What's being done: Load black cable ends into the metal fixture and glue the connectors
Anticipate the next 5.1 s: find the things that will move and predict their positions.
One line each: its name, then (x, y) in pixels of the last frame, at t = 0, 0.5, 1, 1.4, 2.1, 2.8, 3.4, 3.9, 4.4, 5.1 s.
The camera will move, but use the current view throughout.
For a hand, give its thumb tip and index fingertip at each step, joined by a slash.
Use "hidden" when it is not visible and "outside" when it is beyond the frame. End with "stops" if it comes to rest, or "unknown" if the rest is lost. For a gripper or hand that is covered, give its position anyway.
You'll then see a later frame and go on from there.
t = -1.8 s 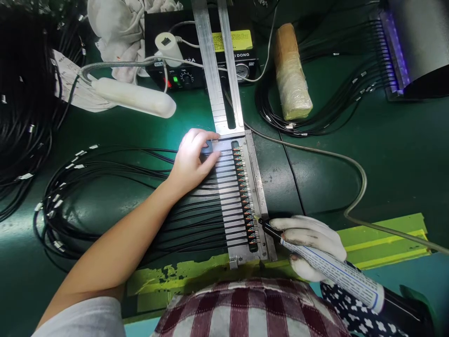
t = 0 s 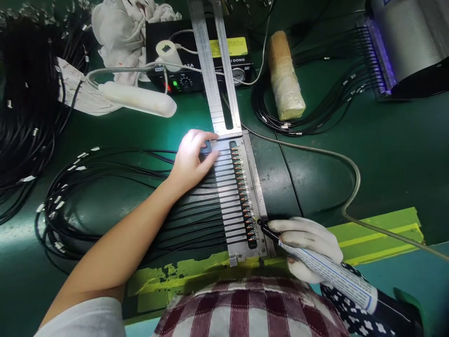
glue dispenser syringe: (334, 275) (334, 275) (336, 274) (336, 275) (344, 285) (336, 284) (341, 288) (337, 281) (340, 297) (341, 298)
right hand: (287, 258)/(281, 244) (285, 255)/(279, 241) (288, 253)/(279, 242) (288, 253)/(280, 243) (296, 264)/(286, 250) (288, 264)/(281, 250) (291, 267)/(282, 254) (287, 262)/(280, 247) (290, 273)/(283, 260) (292, 273)/(284, 260)

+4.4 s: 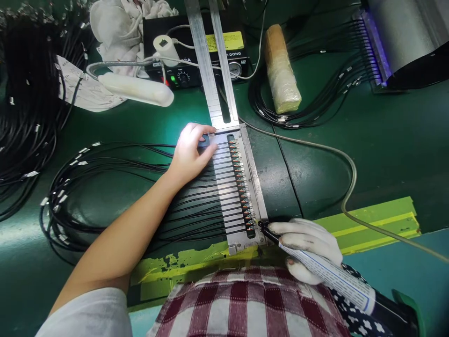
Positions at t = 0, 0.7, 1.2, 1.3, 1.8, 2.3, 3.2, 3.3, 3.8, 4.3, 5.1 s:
glue dispenser syringe: (334, 277) (336, 277) (337, 278) (337, 277) (332, 273) (338, 289) (337, 290) (339, 293) (340, 290) (338, 289) (338, 287)
right hand: (287, 258)/(280, 245) (289, 258)/(281, 245) (291, 258)/(281, 247) (290, 256)/(281, 246) (286, 250)/(278, 241) (290, 267)/(281, 256) (287, 265)/(280, 253) (287, 265)/(280, 254) (288, 265)/(281, 254) (289, 263)/(281, 253) (287, 263)/(281, 249)

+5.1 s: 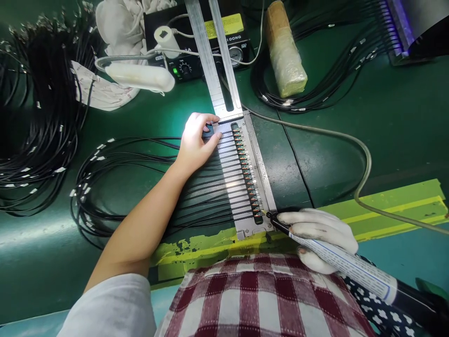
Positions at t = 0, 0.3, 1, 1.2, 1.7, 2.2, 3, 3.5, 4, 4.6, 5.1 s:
glue dispenser syringe: (351, 267) (352, 267) (352, 280) (350, 279) (353, 280) (354, 280) (366, 272) outside hidden hidden hidden
tape-wrapped cardboard tube: (286, 51) (286, 51) (286, 51) (286, 51) (286, 51) (286, 51) (286, 51) (294, 50) (334, 71) (254, 152) (252, 157)
left hand: (223, 133)/(221, 122) (223, 133)/(221, 122) (222, 133)/(219, 122) (222, 133)/(220, 122) (222, 134)/(220, 122) (222, 134)/(220, 121) (220, 133)/(220, 123) (314, 87)/(299, 61) (285, 136)/(366, 26) (212, 200)/(229, 160) (221, 201)/(235, 155)
right hand: (296, 245)/(289, 232) (298, 244)/(289, 232) (298, 255)/(290, 243) (298, 253)/(289, 242) (299, 256)/(292, 245) (299, 256)/(292, 245) (312, 253)/(304, 242) outside unknown

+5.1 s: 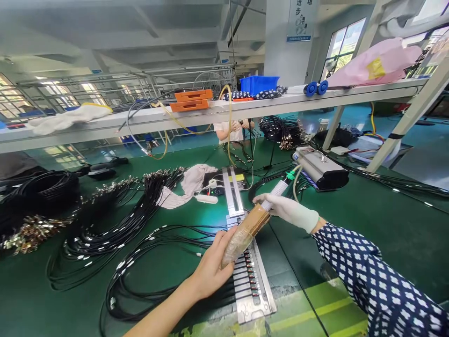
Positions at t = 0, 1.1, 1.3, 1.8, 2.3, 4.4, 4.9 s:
glue dispenser syringe: (277, 192) (270, 181) (261, 169) (258, 174) (255, 178) stops
tape-wrapped cardboard tube: (246, 234) (260, 216) (267, 196) stops
metal fixture with slotted lid: (250, 276) (250, 276) (250, 276) (245, 241) (246, 260) (422, 252) (404, 201)
bundle of black cables: (151, 262) (151, 262) (151, 262) (151, 262) (151, 262) (306, 266) (346, 238)
left hand: (227, 263)/(237, 229) (256, 236)/(252, 210) (240, 229)/(237, 212) (223, 232)/(222, 222) (222, 228)/(221, 220) (279, 250)/(276, 257) (322, 238)/(313, 238)
right hand: (264, 195)/(255, 201) (258, 207)/(253, 204) (258, 192)/(261, 191) (220, 168)/(221, 163) (243, 255)/(241, 253) outside (433, 215)/(438, 221)

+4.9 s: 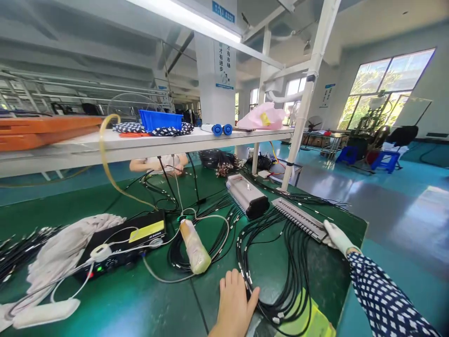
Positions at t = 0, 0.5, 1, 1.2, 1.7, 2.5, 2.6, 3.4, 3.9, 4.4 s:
glue dispenser syringe: (182, 219) (182, 219) (182, 219) (182, 219) (182, 219) (180, 221) (181, 221) (167, 218) stops
tape-wrapped cardboard tube: (194, 246) (194, 246) (194, 246) (194, 246) (194, 246) (191, 246) (192, 248) (182, 236) (190, 231) (190, 231)
metal fixture with slotted lid: (302, 219) (280, 223) stops
bundle of black cables: (274, 271) (267, 262) (266, 263) (262, 267) stops
silver UV curing lamp: (247, 195) (247, 195) (259, 182) (287, 196) (296, 207) (282, 205) stops
metal fixture with slotted lid: (235, 200) (235, 200) (235, 200) (235, 200) (235, 200) (243, 201) (244, 200) hidden hidden outside
bundle of black cables: (216, 239) (216, 239) (216, 239) (216, 239) (216, 239) (219, 232) (218, 232) (221, 270) (227, 330) hidden
left hand: (253, 284)/(246, 285) (250, 286)/(245, 293) (250, 286)/(243, 289) (249, 285)/(243, 292) (250, 284)/(240, 294) (209, 270)/(198, 239) (205, 270)/(194, 241) (199, 246)/(182, 229) outside/(164, 331) unknown
right hand: (319, 222)/(323, 226) (263, 182)/(264, 180) (265, 171)/(267, 169) (290, 178)/(291, 178) (298, 191)/(301, 191) (244, 213)/(255, 199) (244, 208)/(254, 197) unknown

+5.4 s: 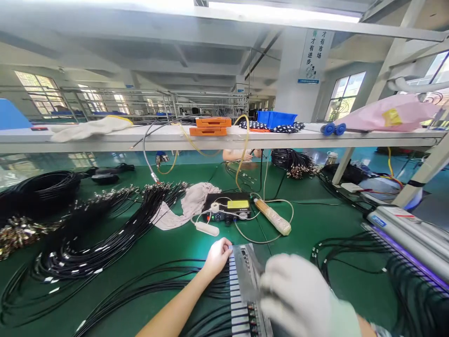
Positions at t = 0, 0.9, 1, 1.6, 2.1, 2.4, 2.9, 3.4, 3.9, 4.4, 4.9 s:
metal fixture with slotted lid: (246, 290) (243, 260) (243, 261) (248, 311) stops
bundle of black cables: (151, 295) (151, 295) (151, 295) (187, 299) (184, 311) (178, 312) (166, 319) (158, 326) (148, 334) (141, 297) (155, 271)
left hand: (229, 250)/(231, 249) (232, 250)/(234, 249) (232, 250)/(234, 250) (177, 286)/(178, 279) (192, 277)/(177, 283) (185, 278)/(166, 293) outside/(175, 323) unknown
right hand: (261, 298)/(263, 292) (242, 187)/(244, 185) (243, 190)/(244, 189) (259, 273)/(255, 269) (257, 276)/(254, 264) (259, 275)/(259, 255) (258, 277)/(257, 258) stops

